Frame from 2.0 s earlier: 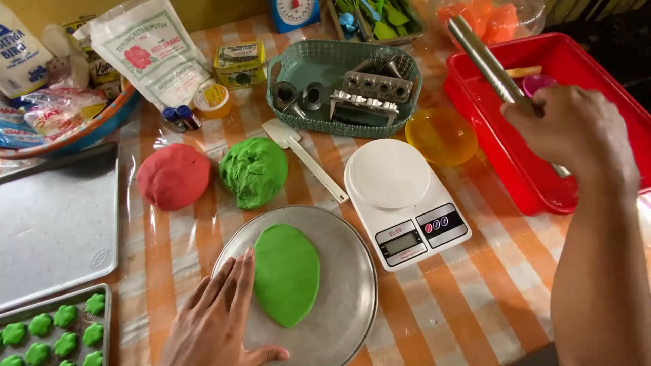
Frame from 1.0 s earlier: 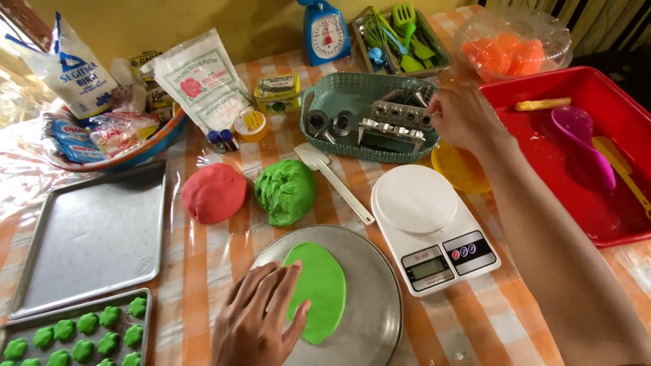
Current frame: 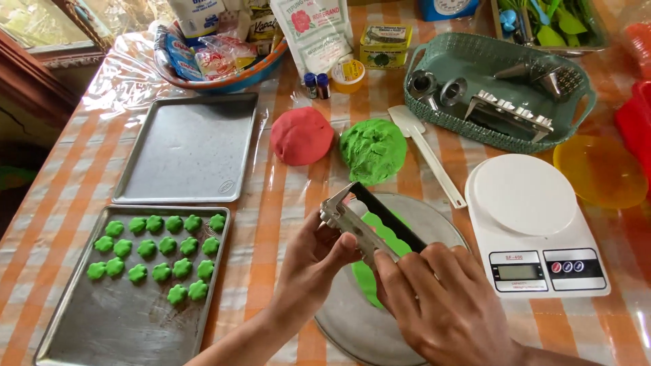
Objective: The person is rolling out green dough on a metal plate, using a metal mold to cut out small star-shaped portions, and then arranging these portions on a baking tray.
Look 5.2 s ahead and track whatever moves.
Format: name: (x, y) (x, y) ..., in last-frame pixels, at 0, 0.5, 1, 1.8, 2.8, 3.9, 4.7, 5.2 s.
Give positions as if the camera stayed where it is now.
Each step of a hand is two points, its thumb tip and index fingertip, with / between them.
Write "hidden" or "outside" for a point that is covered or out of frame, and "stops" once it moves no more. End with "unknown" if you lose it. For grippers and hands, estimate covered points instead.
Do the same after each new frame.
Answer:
metal cookie mold with black handle: (372, 226) (393, 267) (384, 244) (387, 245) (386, 248) stops
left hand: (350, 236)/(355, 210) (364, 249)/(383, 219) (362, 246)/(364, 208) (358, 240)/(362, 214) (357, 243)/(361, 217) (358, 243)/(363, 219) (390, 276)/(384, 216) (396, 277)/(391, 211)
right hand: (376, 265)/(382, 253) (395, 240)/(377, 196) (375, 227)/(377, 192) (383, 225)/(385, 194) (385, 223)/(384, 198) (382, 227)/(381, 204) (379, 233)/(376, 196) (386, 234)/(382, 198)

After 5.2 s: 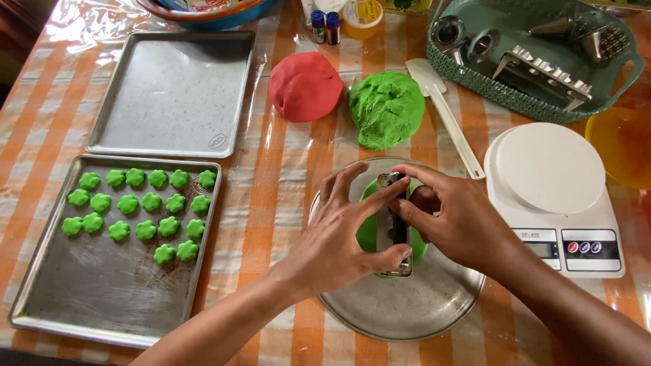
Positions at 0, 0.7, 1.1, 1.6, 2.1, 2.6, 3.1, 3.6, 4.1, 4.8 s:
left hand: (407, 253)/(405, 181) (358, 306)/(367, 183) (357, 307)/(369, 185) (361, 307)/(368, 186) (359, 307)/(363, 185) (361, 305)/(365, 186) stops
right hand: (395, 205)/(392, 165) (384, 201)/(389, 175) (379, 200)/(385, 171) (393, 220)/(391, 184) (397, 209)/(395, 195) (389, 203)/(398, 189) (393, 212)/(396, 180) (392, 215)/(396, 177) (388, 215)/(394, 176) (387, 210)/(395, 183)

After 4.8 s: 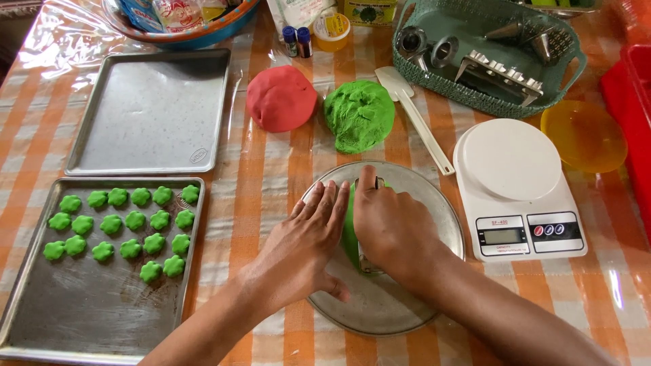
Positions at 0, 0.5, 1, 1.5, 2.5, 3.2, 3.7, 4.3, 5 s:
metal cookie mold with black handle: (369, 227) (369, 227) (369, 225) (368, 227) (383, 225) stops
small piece of green dough: (352, 229) (352, 229) (352, 229) (352, 229) (394, 230) (399, 232) (403, 230) (402, 235) (403, 241)
left hand: (349, 306)/(348, 190) (350, 304)/(347, 190) (346, 301)/(347, 189) (350, 303)/(347, 191) (391, 272)/(393, 207) (387, 271)/(395, 207) stops
right hand: (367, 210)/(373, 184) (374, 211)/(374, 175) (373, 216)/(374, 168) (366, 211)/(372, 181) (391, 215)/(383, 185) (398, 217)/(402, 204) (430, 224)/(392, 216) (417, 226)/(406, 224) (428, 281)/(412, 288)

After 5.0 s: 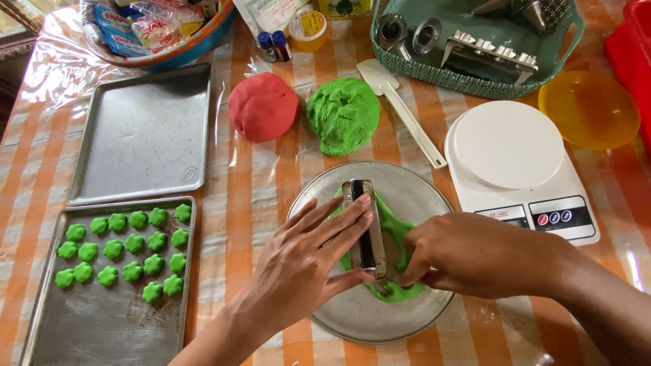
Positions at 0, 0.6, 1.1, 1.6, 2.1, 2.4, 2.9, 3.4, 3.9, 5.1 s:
small piece of green dough: (395, 244) (401, 256) (403, 253) (403, 251) (402, 250) (402, 260) (397, 281) (387, 278) (384, 278) (368, 279)
left hand: (373, 276)/(371, 215) (373, 278)/(370, 215) (374, 277)/(371, 217) (374, 277)/(373, 216) (374, 278)/(373, 219) (374, 278)/(371, 220) (330, 233)/(347, 205) (322, 210)/(327, 185) (334, 217)/(323, 212) (334, 244)/(328, 215)
right hand: (420, 286)/(405, 294) (378, 227)/(376, 197) (380, 197)/(381, 186) (376, 205)/(369, 188) (367, 175)/(378, 181) (354, 187)/(365, 201) (344, 215)/(354, 226) (342, 226)/(341, 222) (340, 227)/(340, 221) (341, 232)/(342, 227)

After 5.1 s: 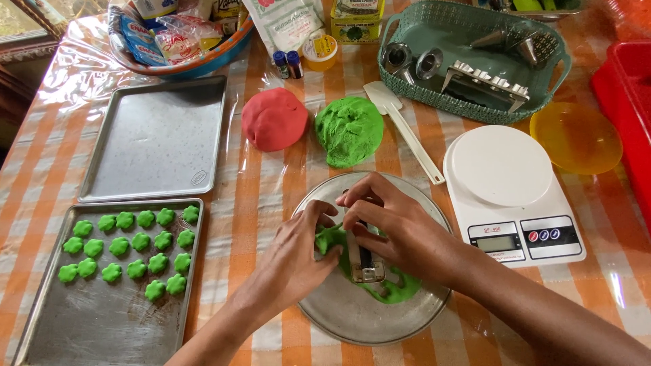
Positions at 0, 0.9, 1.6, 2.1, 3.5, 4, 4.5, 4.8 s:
small piece of green dough: (371, 282) (359, 291) (396, 277) (404, 281) (305, 251) (344, 242) (416, 138) (396, 158)
left hand: (338, 249)/(334, 221) (334, 290)/(347, 246) (378, 309)/(402, 262) (402, 305)/(407, 299) (318, 227)/(328, 249) (290, 222)/(348, 187) (329, 231)/(334, 199) (334, 238)/(336, 199)
right hand: (347, 237)/(348, 231) (350, 230)/(348, 230) (413, 257)/(418, 251) (429, 264)/(416, 249) (358, 245)/(338, 229) (321, 282)/(313, 233) (406, 155)/(404, 117) (403, 177)/(381, 148)

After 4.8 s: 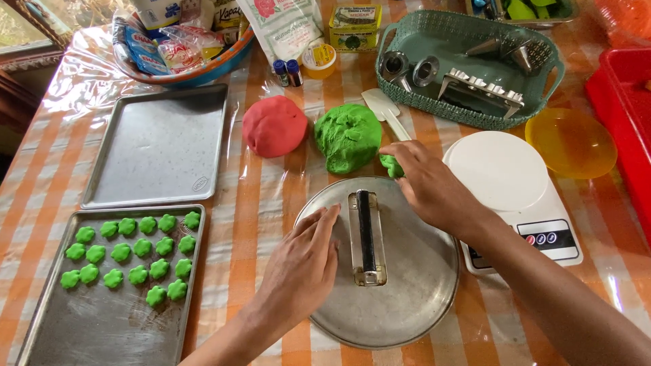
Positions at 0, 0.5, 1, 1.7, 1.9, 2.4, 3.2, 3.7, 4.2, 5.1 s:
metal cookie mold with black handle: (367, 237) (367, 237) (369, 236) (372, 235) (372, 236) (368, 235) (402, 221) (412, 225) (415, 218) (421, 213)
left hand: (334, 243)/(336, 205) (335, 247)/(337, 215) (335, 249)/(340, 216) (338, 247)/(340, 215) (338, 247)/(339, 215) (337, 247)/(340, 217) (337, 247)/(338, 214) (336, 246)/(339, 220) (338, 242)/(338, 217) (349, 207)/(373, 184)
right hand: (402, 182)/(380, 154) (369, 208)/(358, 187) (356, 226)/(338, 202) (357, 221)/(342, 195) (358, 223)/(343, 196) (360, 227)/(346, 194) (401, 206)/(377, 172) (414, 216)/(392, 197) (409, 207)/(394, 167) (410, 278)/(416, 287)

